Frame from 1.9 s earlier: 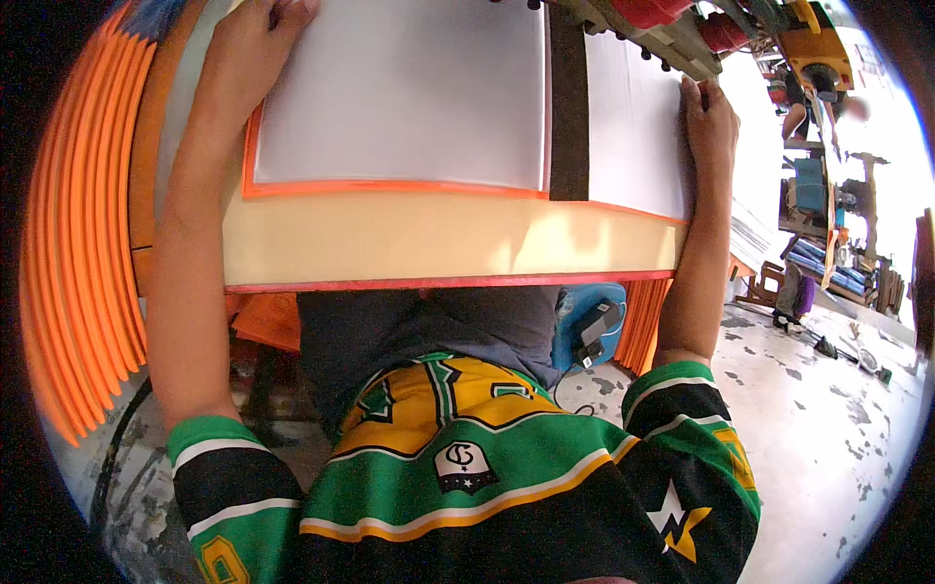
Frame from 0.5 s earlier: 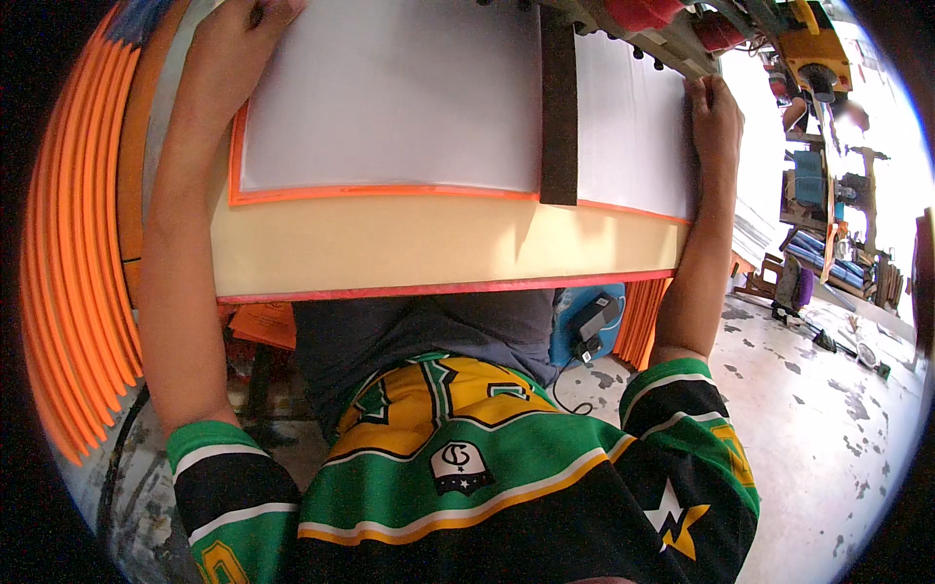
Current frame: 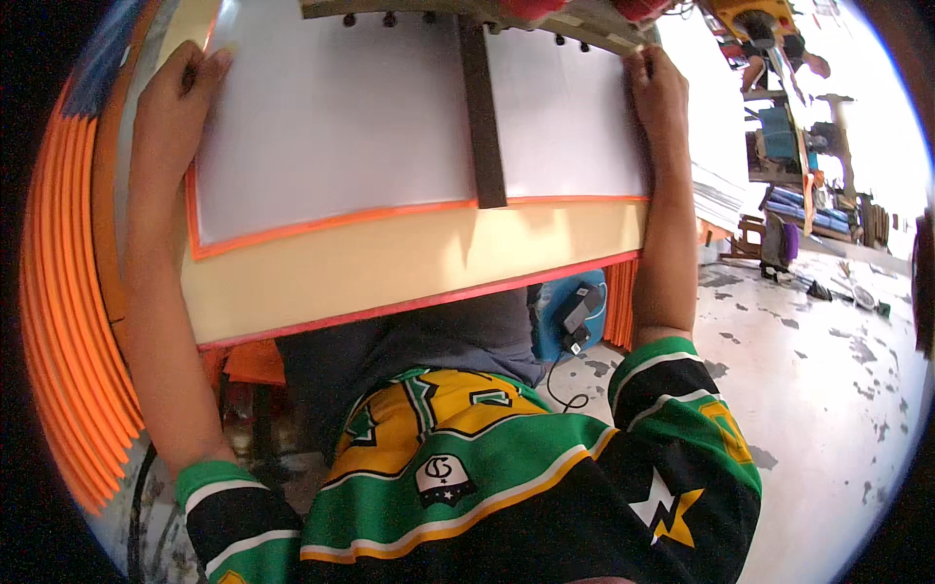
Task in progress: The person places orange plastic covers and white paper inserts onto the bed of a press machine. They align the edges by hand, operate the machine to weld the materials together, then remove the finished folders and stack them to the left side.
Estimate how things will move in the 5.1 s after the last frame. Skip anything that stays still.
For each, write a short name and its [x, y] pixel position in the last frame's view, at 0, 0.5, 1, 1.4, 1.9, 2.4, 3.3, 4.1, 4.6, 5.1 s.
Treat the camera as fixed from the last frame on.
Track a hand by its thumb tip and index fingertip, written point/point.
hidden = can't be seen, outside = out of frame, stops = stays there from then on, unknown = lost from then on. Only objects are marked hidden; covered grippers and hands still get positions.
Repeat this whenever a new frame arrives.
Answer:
open orange folder with white sleeve inserts: [456, 88] [455, 88] [457, 79] [456, 81] [457, 79] [458, 71] [475, 76] [500, 90] [500, 95] [499, 102]
left hand: [224, 49]/[203, 75] [229, 51]/[203, 78] [228, 51]/[202, 76] [229, 50]/[202, 75] [230, 51]/[204, 77] [234, 51]/[210, 75] [250, 71]/[233, 72] [252, 59]/[225, 73] stops
right hand: [630, 47]/[639, 60] [635, 51]/[642, 63] [636, 50]/[644, 58] [635, 51]/[641, 57] [634, 51]/[642, 61] [638, 56]/[648, 62] [665, 127]/[665, 119] [686, 143]/[684, 136] stops

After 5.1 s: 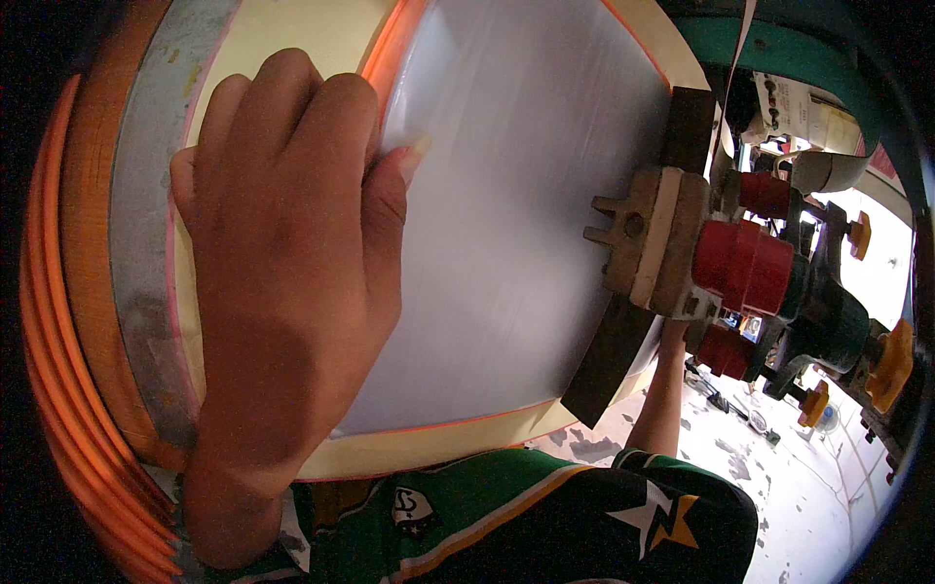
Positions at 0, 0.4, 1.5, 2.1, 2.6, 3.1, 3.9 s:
open orange folder with white sleeve inserts: [573, 234] [566, 231] [570, 262] [575, 287] [584, 292] [600, 299] [591, 286]
left hand: [398, 148]/[347, 151] [380, 160]/[333, 158] [326, 184]/[259, 191] [241, 247]/[197, 283] [240, 265]/[203, 302] [279, 327]/[238, 344] [297, 330]/[263, 359]
right hand: [680, 292]/[681, 285] [680, 286]/[681, 278] [664, 289]/[660, 293] [660, 317]/[651, 319] [664, 323]/[656, 319] [649, 334]/[659, 323] [653, 334]/[663, 324]

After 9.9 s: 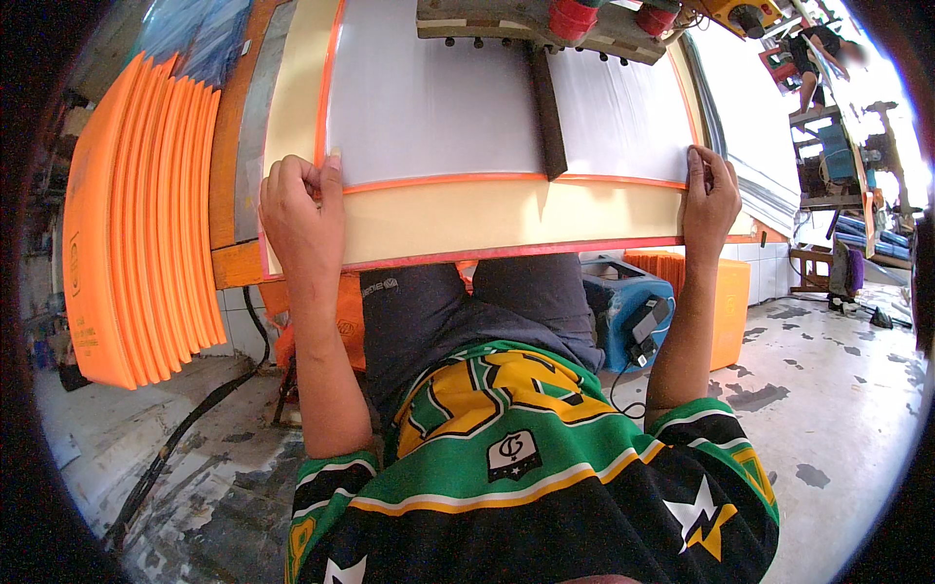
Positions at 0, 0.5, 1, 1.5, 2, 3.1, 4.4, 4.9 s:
left hand: [336, 155]/[314, 189] [337, 156]/[313, 189] [337, 157]/[313, 188] [336, 155]/[313, 187] [338, 156]/[313, 187] [479, 168]/[475, 126] [512, 183]/[516, 139] [517, 183]/[517, 139]
right hand: [697, 154]/[696, 150] [697, 154]/[696, 150] [697, 154]/[696, 150] [697, 154]/[697, 150] [697, 155]/[698, 149] [614, 152]/[606, 122] [605, 150]/[596, 127] [609, 150]/[598, 128]

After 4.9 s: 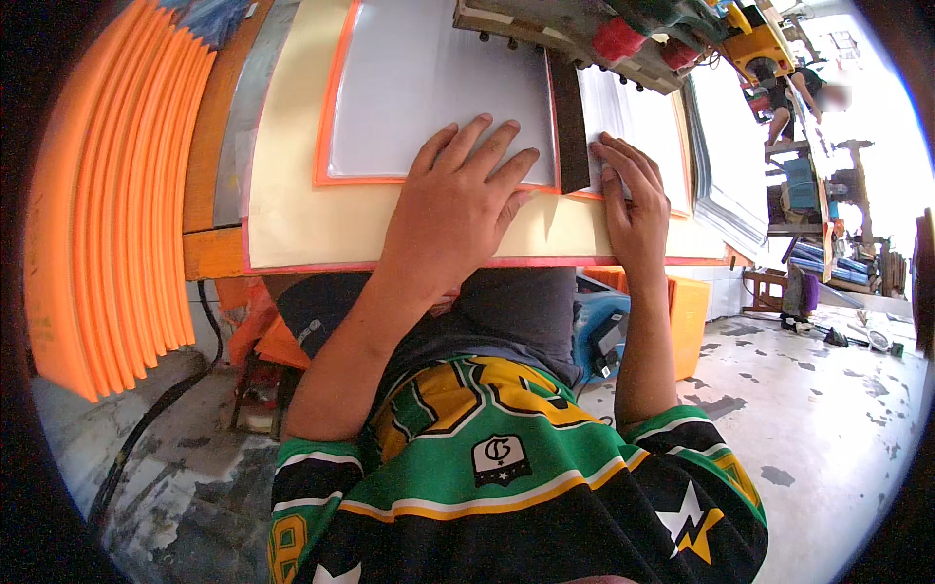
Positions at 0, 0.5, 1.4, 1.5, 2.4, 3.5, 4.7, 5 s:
left hand: [525, 194]/[530, 151] [530, 194]/[536, 153] [528, 196]/[532, 152] [527, 195]/[531, 153] [504, 194]/[517, 150] [332, 160]/[300, 118] [357, 172]/[330, 125] [357, 173]/[331, 127]
right hand: [610, 171]/[602, 149] [614, 172]/[608, 147] [627, 160]/[632, 146] [626, 159]/[633, 145] [624, 171]/[624, 150] [672, 194]/[676, 175] [671, 192]/[670, 179] [670, 204]/[663, 187]

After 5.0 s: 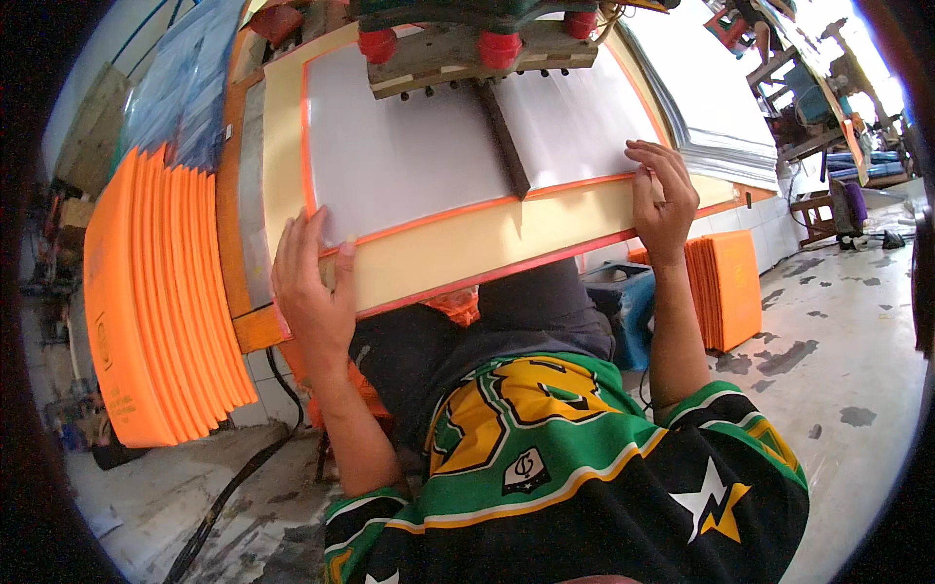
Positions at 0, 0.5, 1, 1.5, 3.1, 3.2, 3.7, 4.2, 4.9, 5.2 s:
left hand: [351, 239]/[320, 209] [347, 238]/[315, 233] [348, 238]/[317, 249] [345, 237]/[317, 252] [344, 237]/[316, 253] [344, 237]/[317, 252] [345, 237]/[317, 250] [347, 238]/[317, 239] [354, 240]/[333, 211] [354, 239]/[334, 210]

